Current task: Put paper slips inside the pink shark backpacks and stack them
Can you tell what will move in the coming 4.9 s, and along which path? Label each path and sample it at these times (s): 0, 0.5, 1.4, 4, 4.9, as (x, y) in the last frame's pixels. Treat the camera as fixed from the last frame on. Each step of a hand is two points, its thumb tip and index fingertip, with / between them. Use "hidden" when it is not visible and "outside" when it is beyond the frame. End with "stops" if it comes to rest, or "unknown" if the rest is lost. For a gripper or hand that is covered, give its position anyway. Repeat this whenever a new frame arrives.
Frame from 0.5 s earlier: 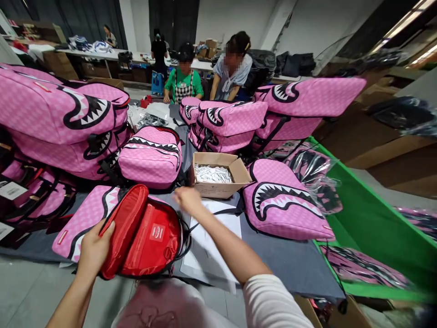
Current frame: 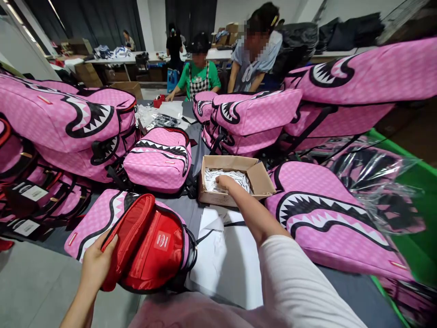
pink shark backpack: (130, 241) (129, 242) (119, 235) hidden (131, 232)
thin white paper sheet: (229, 255) (229, 255) (229, 255) (229, 255) (213, 246)
small white packet: hidden (219, 177) (145, 233) hidden hidden
left hand: (118, 235)/(118, 229) (109, 238)/(110, 231) (103, 227)/(105, 220) unknown
right hand: (217, 185)/(216, 184) (217, 182)/(217, 181) (151, 224)/(151, 223) (275, 293)/(276, 291) (240, 255)/(247, 250)

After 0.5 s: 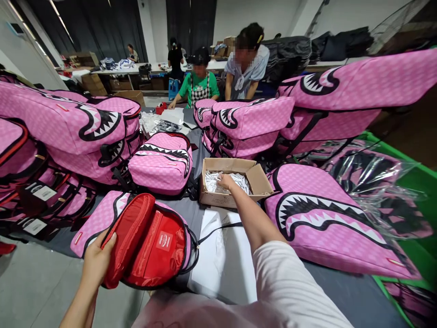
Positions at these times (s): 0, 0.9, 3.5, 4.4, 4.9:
pink shark backpack: (133, 240) (124, 233) hidden (135, 230) (131, 233)
thin white paper sheet: (225, 253) (225, 253) (225, 253) (215, 248) (214, 250)
small white packet: (218, 179) (148, 233) hidden hidden hidden
left hand: (115, 235)/(115, 229) (110, 224)/(111, 219) unknown
right hand: (217, 184)/(217, 183) (154, 224)/(154, 223) (277, 294)/(277, 292) (241, 256)/(248, 252) (244, 252)/(245, 249)

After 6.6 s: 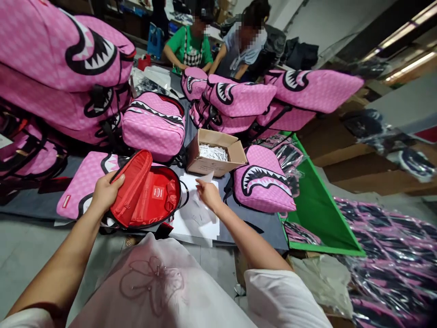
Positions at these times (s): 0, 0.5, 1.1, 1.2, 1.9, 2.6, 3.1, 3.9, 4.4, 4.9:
pink shark backpack: (119, 191) (107, 198) (102, 194) (102, 194) (105, 191) (108, 193) (109, 192) (113, 191) (121, 193) (120, 194)
thin white paper sheet: (198, 202) (166, 198) (173, 202) (173, 201) (169, 191) (170, 190) (167, 192) (165, 195) (162, 198) (161, 197)
left hand: (127, 177)/(126, 173) (118, 177)/(123, 177) (113, 176)/(119, 177) (113, 176)/(118, 178) (113, 176)/(119, 175) (116, 177)/(119, 178) (112, 177)/(116, 178) (101, 180)/(105, 178) (112, 194)/(116, 189) (133, 168)/(132, 165)
right hand: (198, 187)/(195, 182) (149, 191)/(146, 186) (154, 199)/(157, 184) (155, 200)/(157, 186) (148, 192)/(149, 178) (150, 216)/(145, 195) (150, 217)/(149, 195) (148, 212)/(145, 193) (156, 202)/(154, 190) (178, 186)/(173, 183)

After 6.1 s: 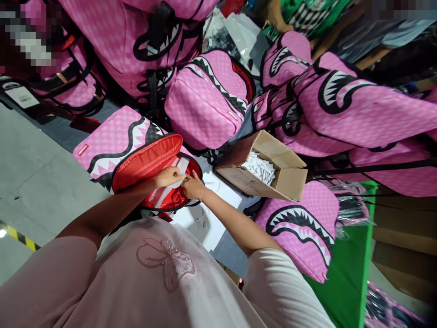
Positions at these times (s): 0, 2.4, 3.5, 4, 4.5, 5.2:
left hand: (182, 176)/(179, 179) (171, 224)/(173, 211) (149, 192)/(147, 193) (146, 182)/(148, 182) (138, 170)/(146, 157) (129, 195)/(145, 179)
right hand: (185, 190)/(182, 188) (168, 188)/(169, 180) (153, 209)/(152, 207) (144, 196)/(145, 195) (168, 211)/(169, 213) (127, 194)/(130, 192)

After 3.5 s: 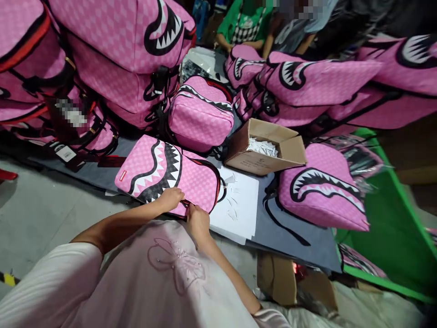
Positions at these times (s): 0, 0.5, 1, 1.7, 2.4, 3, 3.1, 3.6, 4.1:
pink shark backpack: (167, 179) (164, 174) (167, 179) (168, 175) (154, 177) (129, 192) (120, 193) (117, 192) (130, 171)
left hand: (182, 197)/(180, 200) (178, 189)/(178, 189) (167, 182)/(169, 170) (168, 204)/(176, 188) (164, 212)/(173, 191) (113, 195)/(111, 181) (108, 195)/(110, 175) (71, 150)/(95, 146) (82, 115)/(99, 119)
right hand: (191, 211)/(190, 211) (180, 202)/(180, 202) (206, 207)/(207, 210) (163, 207)/(165, 205) (224, 197)/(216, 198) (207, 137)/(212, 151) (193, 136)/(200, 152) (186, 133)/(196, 145) (187, 136)/(197, 146)

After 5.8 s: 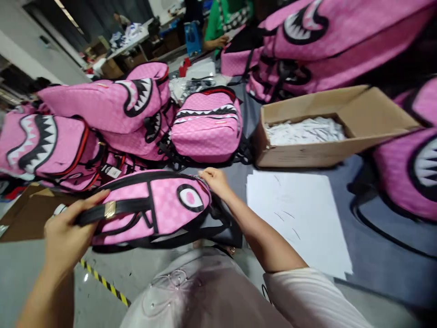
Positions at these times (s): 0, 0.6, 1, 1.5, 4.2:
pink shark backpack: (143, 210) (125, 211) (115, 204) (98, 205) hidden
right hand: (199, 171)/(202, 177) (145, 185)/(152, 187) (130, 181)/(135, 185) (102, 201)/(112, 211) unknown

